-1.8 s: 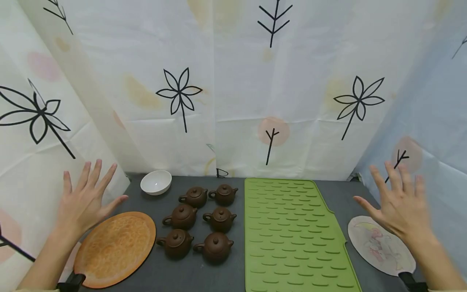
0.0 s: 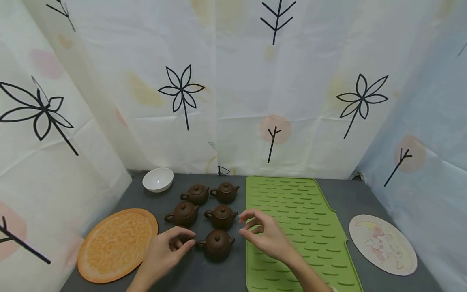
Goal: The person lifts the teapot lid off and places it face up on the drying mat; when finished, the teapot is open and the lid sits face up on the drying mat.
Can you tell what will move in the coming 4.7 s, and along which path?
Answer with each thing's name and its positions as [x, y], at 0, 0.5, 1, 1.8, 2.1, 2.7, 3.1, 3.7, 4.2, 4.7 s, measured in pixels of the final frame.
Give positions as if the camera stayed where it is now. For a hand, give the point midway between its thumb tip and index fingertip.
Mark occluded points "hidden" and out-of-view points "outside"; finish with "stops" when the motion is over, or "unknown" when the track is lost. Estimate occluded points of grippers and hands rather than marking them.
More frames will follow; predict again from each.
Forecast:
brown clay teapot lid: [217, 238] [217, 238] [217, 237] [233, 223] [247, 215] [263, 208] [268, 208] [267, 212] stops
left hand: [194, 241] [203, 244] stops
right hand: [237, 227] [214, 238] [214, 240] [234, 224] [248, 214] [262, 205] [267, 208] stops

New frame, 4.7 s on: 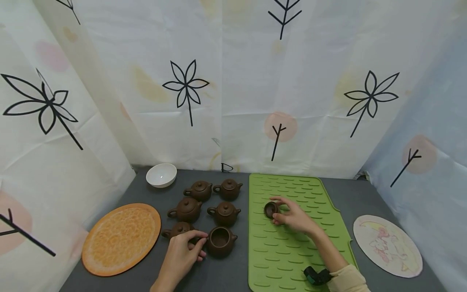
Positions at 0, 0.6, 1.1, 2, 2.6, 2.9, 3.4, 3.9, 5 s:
brown clay teapot lid: [225, 208] [225, 208] [225, 208] [224, 208] [224, 208] [227, 207] [243, 201] [267, 196] [293, 206]
left hand: [207, 241] [209, 234] [210, 216] [212, 209] stops
right hand: [271, 207] [269, 204] [252, 201] [223, 207] [224, 207] [227, 205] [244, 201] [267, 194] [293, 204]

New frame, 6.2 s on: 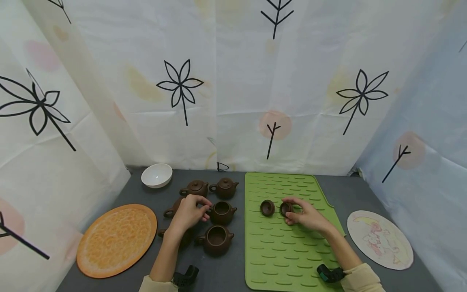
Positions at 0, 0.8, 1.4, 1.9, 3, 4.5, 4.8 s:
brown clay teapot lid: [225, 183] [225, 183] [225, 183] [225, 183] [225, 183] [234, 179] [246, 181]
left hand: [209, 208] [209, 207] [209, 199] [211, 188] [215, 184] stops
right hand: [284, 208] [286, 205] [278, 197] [259, 185] [223, 180] [234, 177] [247, 178]

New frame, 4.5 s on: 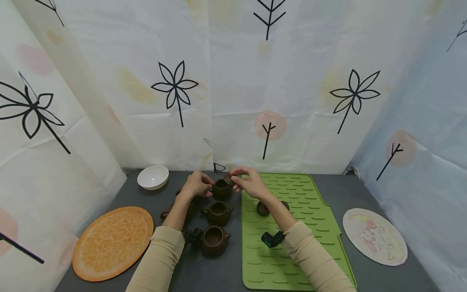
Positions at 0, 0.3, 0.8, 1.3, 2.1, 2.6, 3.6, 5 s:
brown clay teapot lid: [230, 179] [242, 181] [267, 183] [291, 192] [302, 209] stops
left hand: [211, 187] [211, 187] [211, 187] [211, 187] [211, 187] [211, 187] [200, 184] [177, 188]
right hand: [230, 177] [243, 178] [268, 180] [291, 192] [302, 207] [301, 208] [305, 199] [234, 178]

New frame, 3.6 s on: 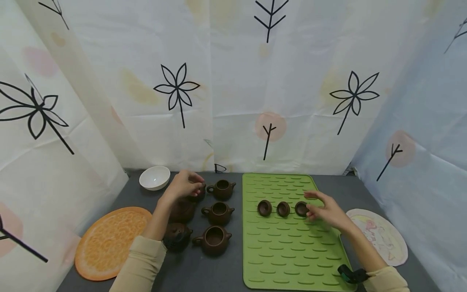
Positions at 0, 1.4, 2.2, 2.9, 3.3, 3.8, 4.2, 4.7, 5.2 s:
small brown clay teapot lid: hidden [194, 187] [194, 187] [193, 187] [193, 187] [194, 184] [201, 177] [223, 170] [250, 173]
left hand: [201, 185] [178, 189] stops
right hand: [305, 199] [235, 178] [200, 177] [192, 184] [190, 186] [191, 183] [198, 176] [223, 168] [250, 169]

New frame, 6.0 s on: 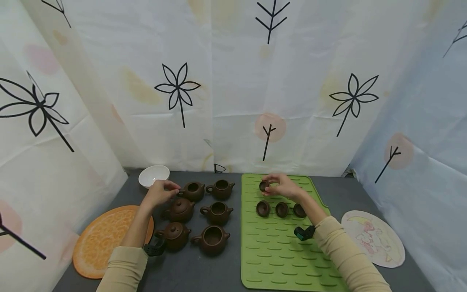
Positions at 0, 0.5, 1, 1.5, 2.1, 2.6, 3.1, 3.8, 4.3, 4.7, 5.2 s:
small brown clay teapot lid: [264, 187] [265, 192] [267, 195] [259, 194] stops
left hand: [177, 192] [177, 191] [177, 192] [177, 192] [176, 192] [169, 197] [166, 205] [165, 212] stops
right hand: [263, 185] [264, 191] [266, 192] [258, 192] [257, 191] [258, 188] [257, 180] [232, 184] [209, 191] [187, 196] [177, 202]

